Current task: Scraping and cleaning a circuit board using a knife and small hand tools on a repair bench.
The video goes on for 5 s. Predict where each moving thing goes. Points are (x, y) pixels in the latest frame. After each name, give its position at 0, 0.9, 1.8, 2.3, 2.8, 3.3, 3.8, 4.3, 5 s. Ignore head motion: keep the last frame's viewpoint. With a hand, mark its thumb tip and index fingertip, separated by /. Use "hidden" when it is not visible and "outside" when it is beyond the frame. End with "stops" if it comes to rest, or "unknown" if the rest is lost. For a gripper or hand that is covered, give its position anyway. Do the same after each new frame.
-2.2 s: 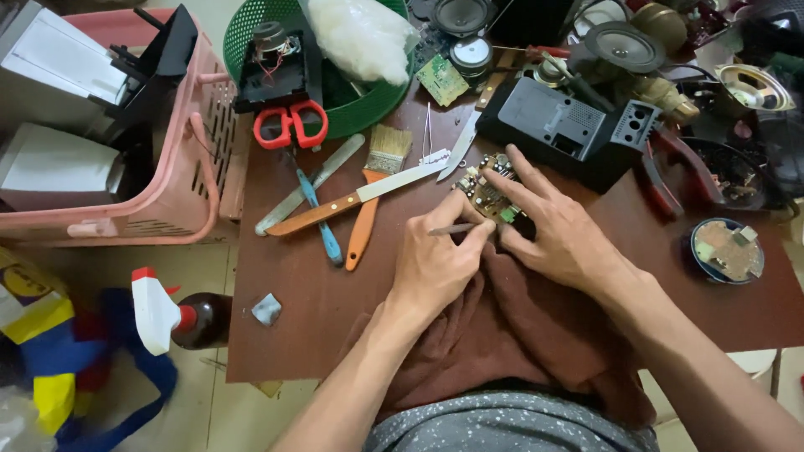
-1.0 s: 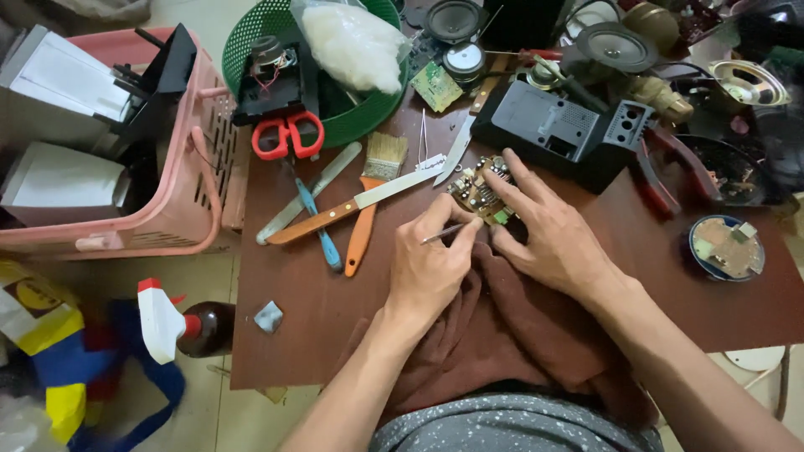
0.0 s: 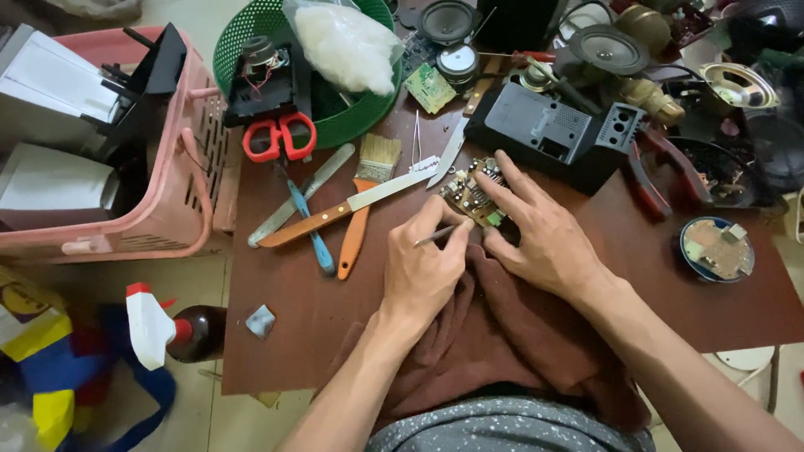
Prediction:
thin metal scalpel: (438, 235) (428, 222) (430, 223) (428, 222) (426, 222) (425, 224) (429, 226) (426, 222) (438, 224)
left hand: (467, 225)/(461, 226) (460, 215)/(452, 216) (458, 216)/(451, 218) (456, 215)/(451, 219) (453, 213)/(446, 218) (455, 215)/(448, 219) (456, 215)/(449, 219) (453, 210)/(446, 216) (468, 214)/(462, 217)
right hand: (490, 234)/(476, 176) (473, 219)/(476, 177) (475, 233)/(474, 172) stops

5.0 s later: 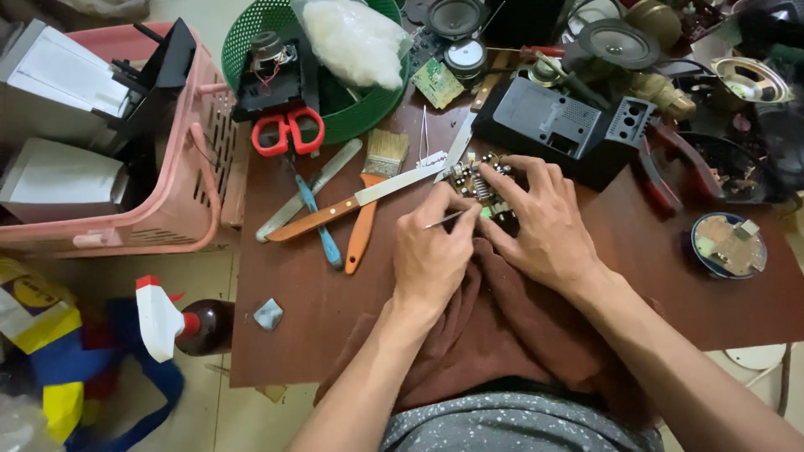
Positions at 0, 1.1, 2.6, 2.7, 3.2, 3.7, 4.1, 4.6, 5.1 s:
thin metal scalpel: (447, 218) (436, 217) (438, 216) (438, 216) (437, 215) (433, 214) (427, 211) stops
left hand: (478, 208)/(471, 211) (465, 207)/(458, 212) (468, 208)/(464, 211) (468, 205)/(463, 209) (466, 205)/(463, 209) (461, 205)/(455, 207) (460, 199)/(450, 204) (466, 201)/(456, 204) (459, 201)/(451, 203)

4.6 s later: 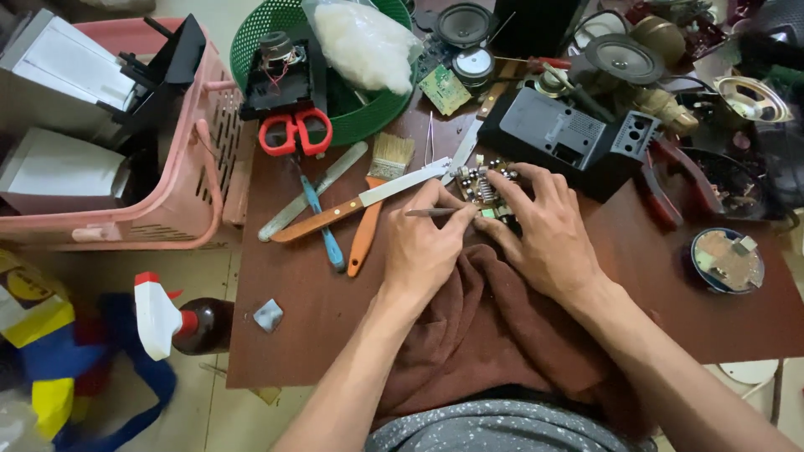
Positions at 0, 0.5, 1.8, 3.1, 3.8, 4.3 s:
small circuit board with components: (487, 191) (488, 194) (488, 194) (487, 193) (487, 193) (502, 210)
thin metal scalpel: (435, 212) (433, 210) (416, 173) (430, 177) (461, 234) (446, 243)
left hand: (473, 207)/(462, 210) (466, 208)/(458, 209) (460, 194)/(456, 194) (461, 191)/(455, 195) (485, 221)/(475, 221) (482, 217)/(465, 223)
right hand: (478, 222)/(490, 173) (477, 222)/(490, 174) (475, 225)/(489, 175) (475, 226)/(488, 173) (488, 236)/(489, 174) (487, 224)/(505, 191)

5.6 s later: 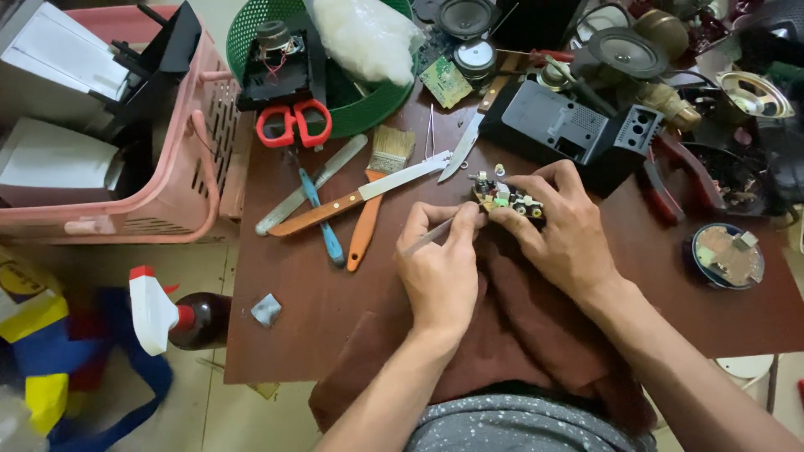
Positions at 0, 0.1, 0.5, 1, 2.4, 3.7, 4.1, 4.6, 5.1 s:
thin metal scalpel: (433, 234) (430, 227) (453, 177) (435, 231) (442, 230) (439, 230) (435, 233) (434, 223) (430, 232)
left hand: (475, 208)/(472, 219) (468, 204)/(463, 216) (479, 197)/(474, 197) (469, 204)/(462, 221) (475, 201)/(471, 215) (472, 198)/(466, 212) (473, 201)/(464, 216) (472, 195)/(461, 210) (473, 190)/(471, 206)

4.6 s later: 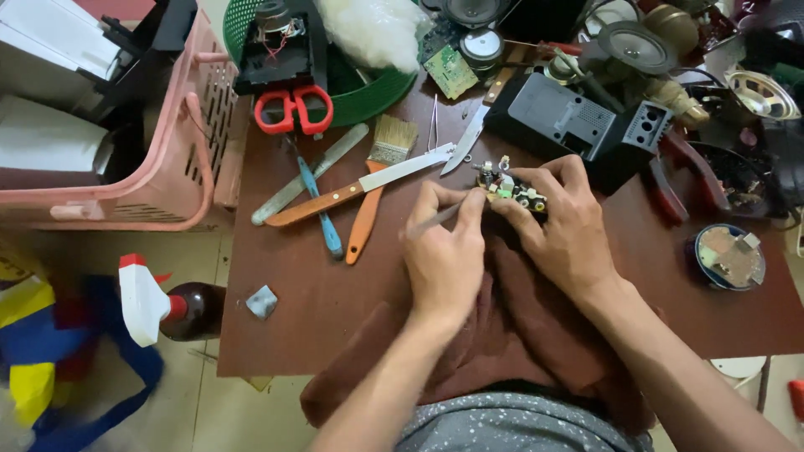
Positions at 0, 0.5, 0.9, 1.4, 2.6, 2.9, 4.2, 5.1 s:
thin metal scalpel: (438, 218) (434, 228) (424, 208) (441, 204) (423, 208) (426, 208) (431, 212) (429, 206)
right hand: (495, 200)/(512, 170) (501, 194)/(515, 167) (501, 202)/(512, 168) (495, 207)/(510, 169) (498, 201)/(509, 163) (489, 226)/(505, 172) (490, 232)/(503, 177) (493, 233)/(501, 185)

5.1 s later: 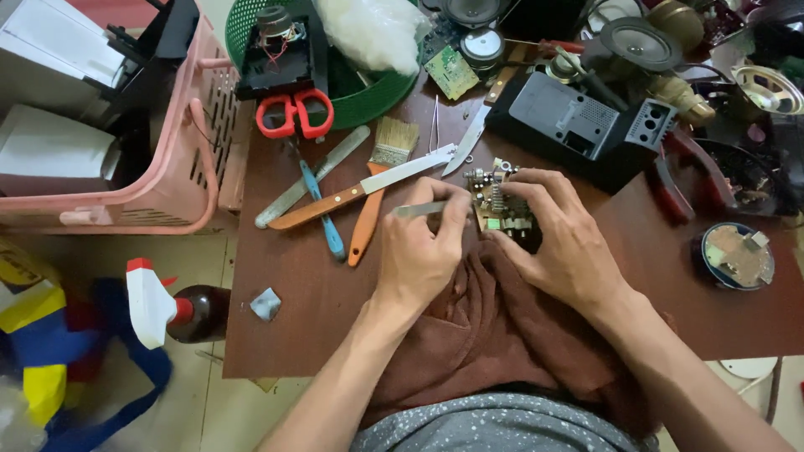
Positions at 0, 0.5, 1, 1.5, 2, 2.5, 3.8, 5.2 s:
thin metal scalpel: (427, 208) (433, 209) (434, 211) (438, 213) (432, 210) (407, 198) (410, 195) (421, 200)
left hand: (466, 195)/(467, 205) (469, 197)/(471, 203) (470, 198)/(465, 211) (470, 199)/(466, 212) (467, 199)/(465, 212) (440, 183)/(447, 200) (445, 182)/(450, 200) (460, 193)/(451, 195)
right hand: (493, 234)/(500, 186) (495, 234)/(499, 190) (493, 234)/(499, 190) (491, 233)/(500, 191) (487, 220)/(492, 188) (487, 219)/(491, 208) (525, 227)/(517, 182) (509, 215)/(514, 162)

